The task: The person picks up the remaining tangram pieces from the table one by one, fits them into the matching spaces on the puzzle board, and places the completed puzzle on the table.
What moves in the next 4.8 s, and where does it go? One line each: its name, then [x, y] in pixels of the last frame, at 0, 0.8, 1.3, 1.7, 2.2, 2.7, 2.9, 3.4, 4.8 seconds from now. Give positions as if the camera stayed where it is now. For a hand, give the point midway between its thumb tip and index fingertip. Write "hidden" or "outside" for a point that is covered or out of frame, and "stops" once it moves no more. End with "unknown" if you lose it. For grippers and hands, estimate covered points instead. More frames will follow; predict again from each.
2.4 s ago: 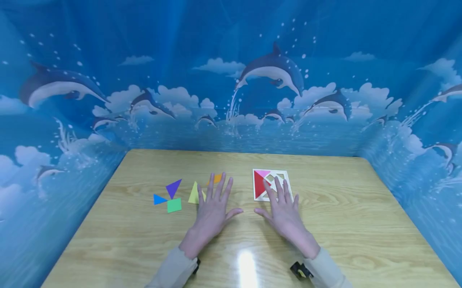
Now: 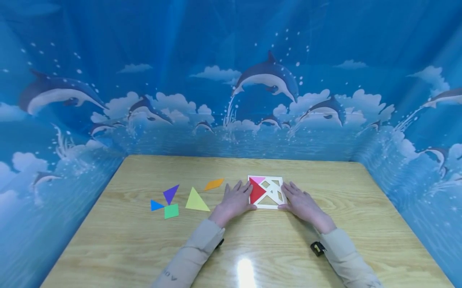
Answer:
white tangram puzzle board: [266, 193] [263, 195] [260, 197] [258, 199] [255, 201] [251, 203] [250, 204] [247, 206] [241, 214]

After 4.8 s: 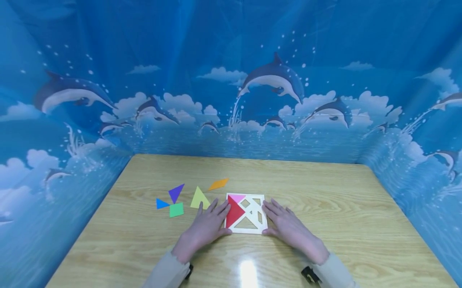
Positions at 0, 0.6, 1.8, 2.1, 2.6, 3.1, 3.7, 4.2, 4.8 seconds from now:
large yellow triangle: [200, 199] [200, 199] [204, 200] [204, 200] [199, 203] [198, 201] [220, 198] [238, 205] [243, 217]
left hand: [230, 219] [230, 219] [200, 195] [201, 201] [197, 210] [194, 194] [217, 192] [237, 198] [244, 211]

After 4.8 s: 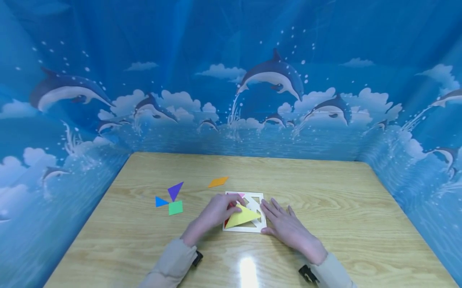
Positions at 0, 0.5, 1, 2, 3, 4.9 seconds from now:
large yellow triangle: [242, 215] [244, 223] [245, 225] stops
orange parallelogram: [218, 182] [218, 182] [218, 182] [218, 182] [219, 180] [219, 191]
left hand: [243, 209] [247, 216] [245, 217] [244, 214] [223, 180] [223, 184]

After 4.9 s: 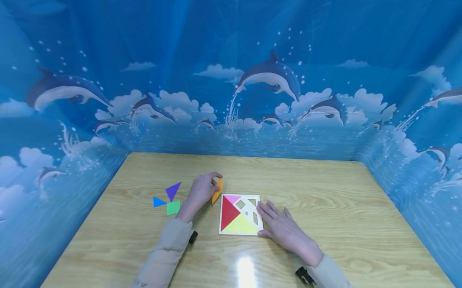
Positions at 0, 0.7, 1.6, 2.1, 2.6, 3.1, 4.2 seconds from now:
orange parallelogram: [217, 191] [239, 201] [254, 215] stops
left hand: [221, 184] [239, 190] [251, 205] [251, 209] [251, 212] [244, 196] [172, 188]

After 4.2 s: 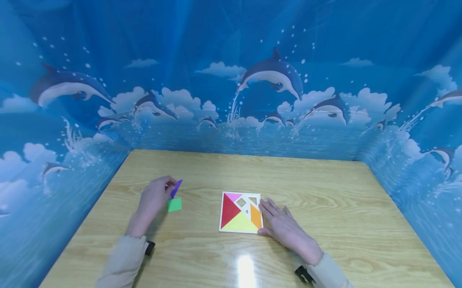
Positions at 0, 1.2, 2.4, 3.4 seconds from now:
small blue triangle: hidden [157, 200] [188, 194] [233, 200]
left hand: [174, 186] [157, 202] [191, 193] [234, 199]

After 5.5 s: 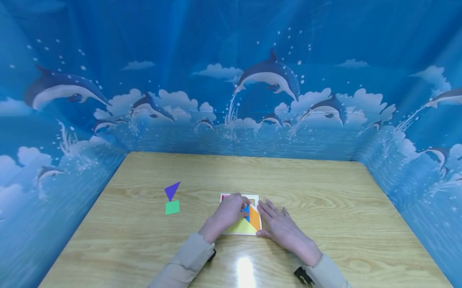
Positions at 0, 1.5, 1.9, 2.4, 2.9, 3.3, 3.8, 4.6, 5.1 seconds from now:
green square: [173, 207] [173, 207] [173, 207] [176, 208] [192, 201] [206, 200] [227, 200] [241, 203] [241, 204]
left hand: [249, 210] [183, 200] [173, 207] [175, 205] [192, 195] [206, 195] [226, 195] [242, 198] [241, 201]

